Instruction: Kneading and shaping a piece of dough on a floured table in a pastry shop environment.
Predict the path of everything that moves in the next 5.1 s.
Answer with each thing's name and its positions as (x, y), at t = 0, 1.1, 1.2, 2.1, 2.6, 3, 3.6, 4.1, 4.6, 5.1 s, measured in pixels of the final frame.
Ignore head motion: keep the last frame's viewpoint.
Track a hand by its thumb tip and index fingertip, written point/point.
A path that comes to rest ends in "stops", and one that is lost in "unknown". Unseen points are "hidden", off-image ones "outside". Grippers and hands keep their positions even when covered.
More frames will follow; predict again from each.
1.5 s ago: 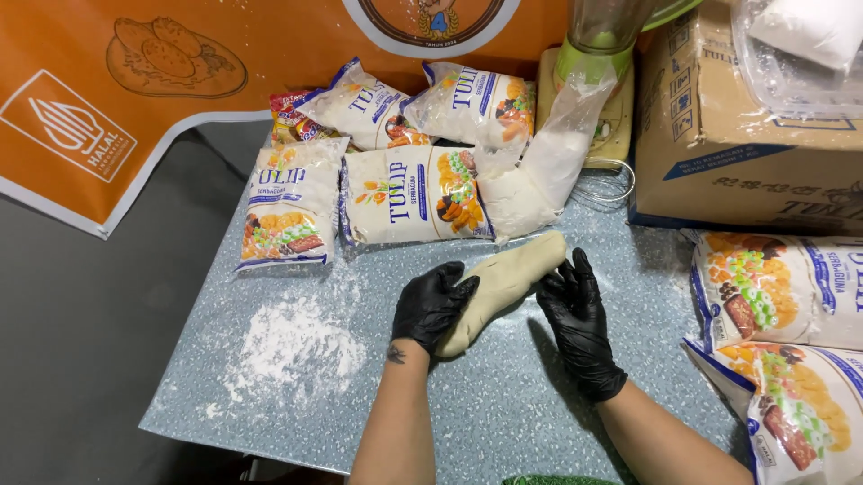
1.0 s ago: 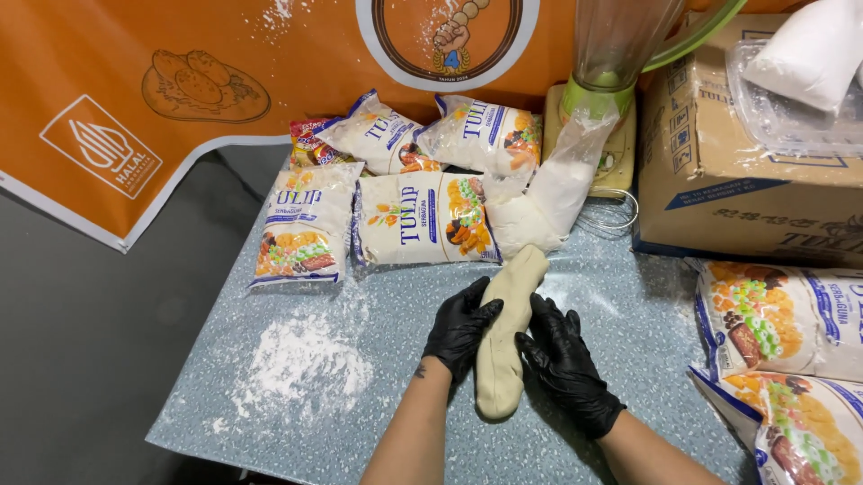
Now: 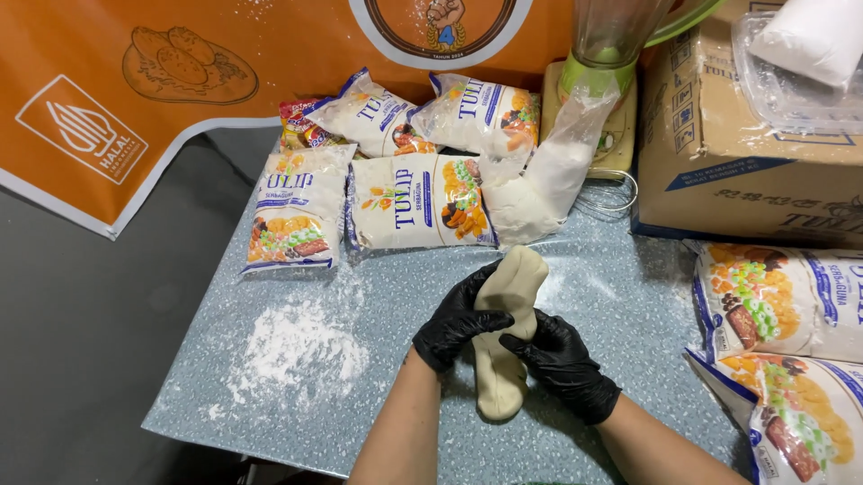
piece of pale dough: (504, 334) (500, 343) (499, 343) (499, 331) (509, 324) (508, 331) (504, 327) (500, 328) (499, 346) (498, 363)
left hand: (510, 317)/(509, 263) (498, 289)/(511, 270) (495, 288)/(509, 278) (476, 276)/(486, 259) (514, 312)/(506, 295) (513, 339)/(507, 314) (511, 354)/(509, 322) (488, 291)/(485, 259) (472, 281)/(483, 279) (511, 319)/(511, 297)
right hand: (506, 339)/(503, 333) (508, 329)/(514, 340) (507, 330)/(507, 331) (512, 315)/(503, 291) (503, 307)/(514, 289) (504, 318)/(521, 291) (491, 339)/(505, 315) (496, 343)/(509, 321) (513, 339)/(527, 312) (494, 341)/(498, 293)

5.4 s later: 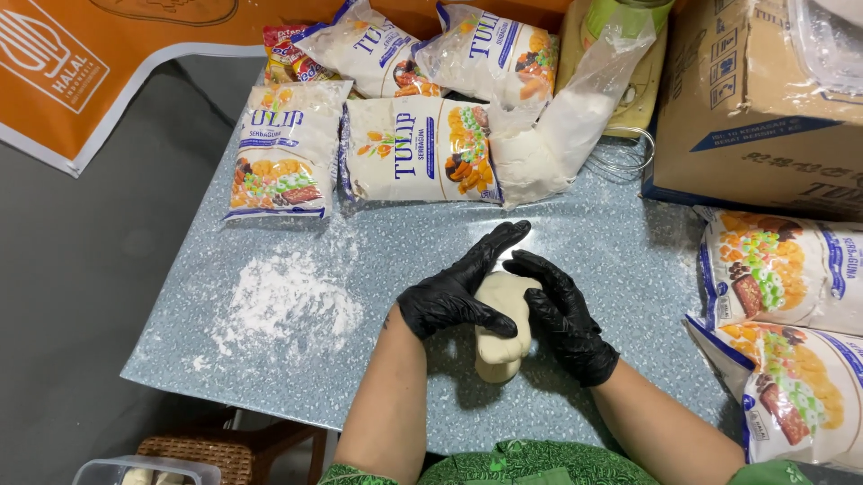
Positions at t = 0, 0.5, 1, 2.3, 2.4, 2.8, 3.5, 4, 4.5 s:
piece of pale dough: (503, 323) (504, 322) (502, 324) (511, 334) (512, 335) (500, 296) (516, 266) stops
left hand: (523, 330)/(531, 229) (522, 340)/(528, 232) (535, 300)/(526, 221) (551, 299)/(533, 282) (549, 297)/(527, 288) (499, 247)/(498, 240) (504, 243)/(509, 215) (497, 239)/(499, 212) (497, 238)/(499, 210)
right hand: (525, 290)/(517, 253) (512, 295)/(509, 257) (509, 297)/(505, 257) (557, 268)/(534, 249) (560, 271)/(535, 249) (550, 280)/(531, 250) (518, 289)/(543, 239) (505, 294)/(520, 244) (513, 294)/(520, 256)

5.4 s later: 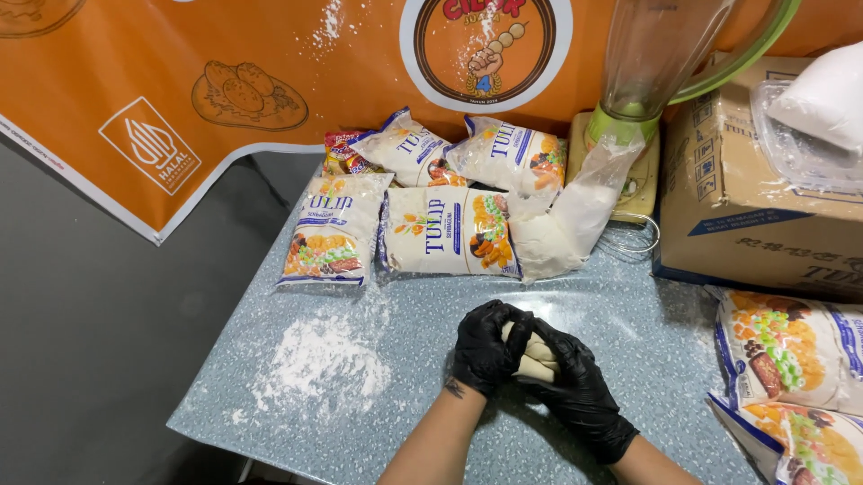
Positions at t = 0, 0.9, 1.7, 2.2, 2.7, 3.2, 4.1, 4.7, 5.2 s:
piece of pale dough: (533, 356) (529, 353) (502, 333) (514, 344) (519, 338) (531, 333) (600, 357) (586, 368) (568, 341)
left hand: (526, 320)/(524, 322) (527, 310)/(513, 336) (575, 337)/(575, 311) (544, 325)/(541, 295) (541, 319)/(535, 287) (539, 323)/(529, 292) (595, 377)/(601, 330) (577, 353)/(589, 331) (538, 318)/(537, 319)
right hand: (514, 371)/(526, 318) (517, 365)/(512, 325) (597, 328)/(574, 311) (503, 344)/(484, 311) (506, 340)/(495, 302) (531, 361)/(546, 312) (583, 365)/(600, 367) (603, 358)/(585, 355) (628, 327)/(594, 303)

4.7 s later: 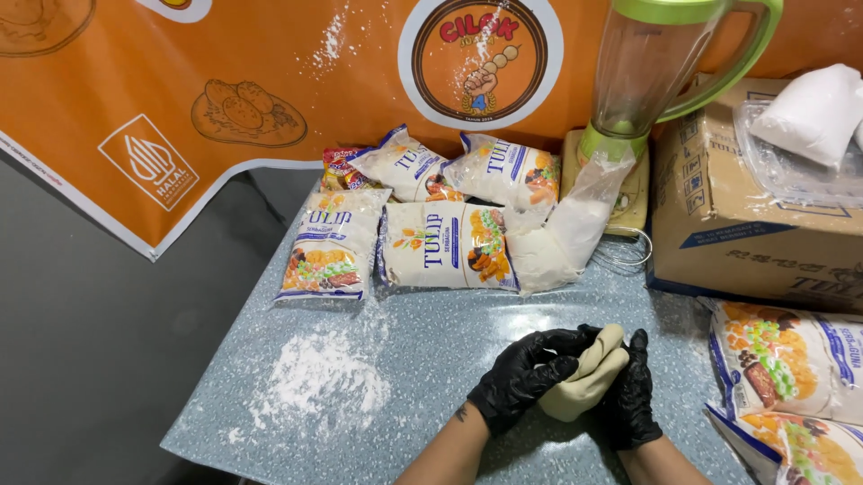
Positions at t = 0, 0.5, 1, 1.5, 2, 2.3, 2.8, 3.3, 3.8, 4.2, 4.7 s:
piece of pale dough: (585, 376) (566, 350) (526, 365) (508, 344) (535, 352) (539, 355) (515, 354) (515, 361) (521, 354) (510, 350) (501, 359)
left hand: (576, 361)/(588, 339) (537, 327)/(535, 328) (509, 323)/(527, 305) (480, 304)/(497, 299) (490, 307)/(509, 310) (522, 325)/(521, 324) (534, 329)/(530, 326) (521, 318)/(518, 326) (495, 303)/(493, 328) (557, 364)/(537, 327) (460, 307)/(482, 338)
right hand: (602, 366)/(584, 364) (625, 336)/(591, 313) (506, 385)/(502, 334) (534, 372)/(550, 329) (566, 358)/(571, 333) (543, 363)/(557, 323) (549, 389)/(524, 333) (506, 382)/(525, 327) (517, 372)/(515, 336) (507, 375)/(519, 325) (513, 391)/(533, 329)

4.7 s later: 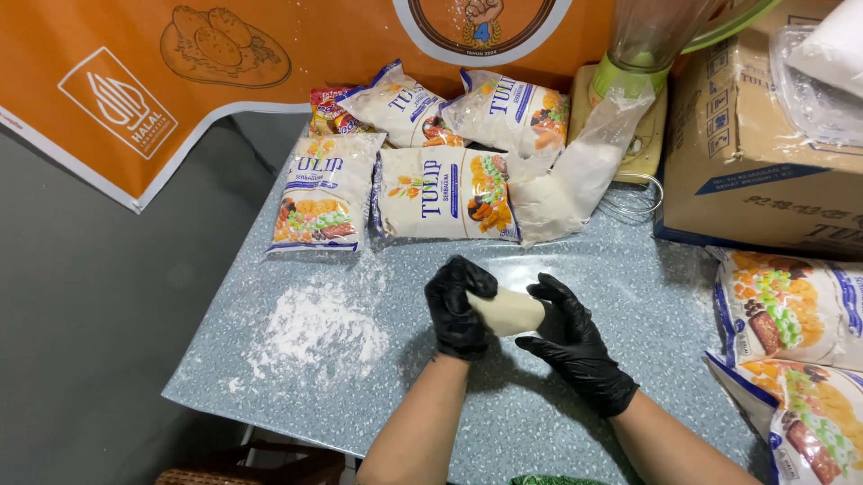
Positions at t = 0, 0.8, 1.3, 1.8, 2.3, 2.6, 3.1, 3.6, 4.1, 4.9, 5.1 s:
piece of pale dough: (504, 311) (519, 303) (515, 308) (522, 308) (537, 312) (565, 314) (535, 313) (547, 294) (529, 318) (548, 332) (546, 332)
left hand: (461, 259)/(484, 290) (506, 268)/(504, 267) (500, 271)/(497, 265) (502, 254)/(499, 273) (498, 251)/(509, 255) (559, 291)/(550, 268) (521, 264)/(520, 282) (562, 308)/(542, 255) (549, 312)/(534, 268) (560, 288)/(536, 314) (555, 289)/(530, 315)
right hand: (514, 342)/(536, 280) (516, 325)/(523, 290) (499, 335)/(505, 287) (525, 324)/(539, 283) (558, 307)/(584, 277) (557, 313)/(584, 279) (561, 302)/(561, 278) (580, 310)/(580, 279) (513, 347)/(514, 291) (526, 333)/(525, 302) (528, 325)/(521, 294)

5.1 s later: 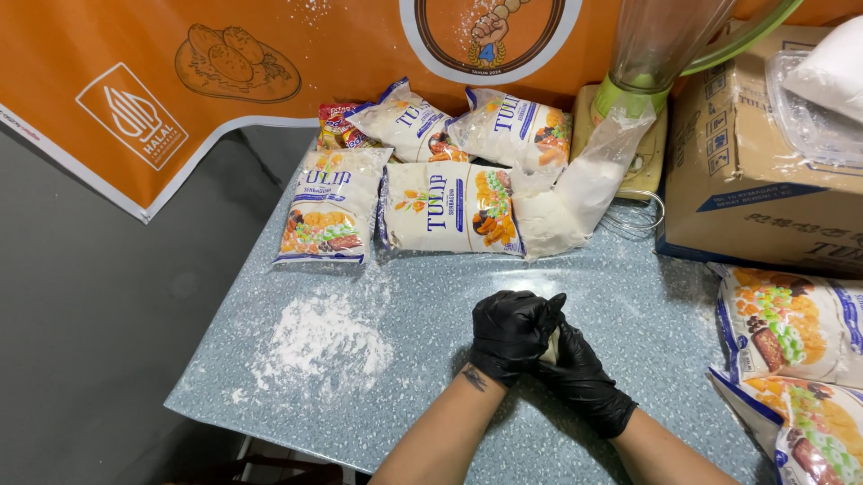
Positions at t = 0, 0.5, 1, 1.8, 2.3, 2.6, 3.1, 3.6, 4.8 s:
piece of pale dough: (550, 345) (545, 335) (541, 325) (542, 321) (543, 317) (544, 328) (534, 334) (549, 319) (587, 307)
left hand: (559, 303)/(534, 328) (536, 302)/(539, 298) (547, 309)/(537, 293) (527, 295)/(531, 265) (538, 299)/(537, 266) (550, 297)/(542, 290) (524, 297)/(530, 284) (528, 291)/(530, 293) (495, 284)/(511, 279)
right hand: (532, 338)/(524, 307) (528, 354)/(526, 307) (528, 343)/(525, 301) (532, 341)/(536, 294) (531, 340)/(535, 300) (529, 329)/(513, 308) (526, 357)/(532, 307) (544, 337)/(553, 297) (548, 307)/(595, 302)

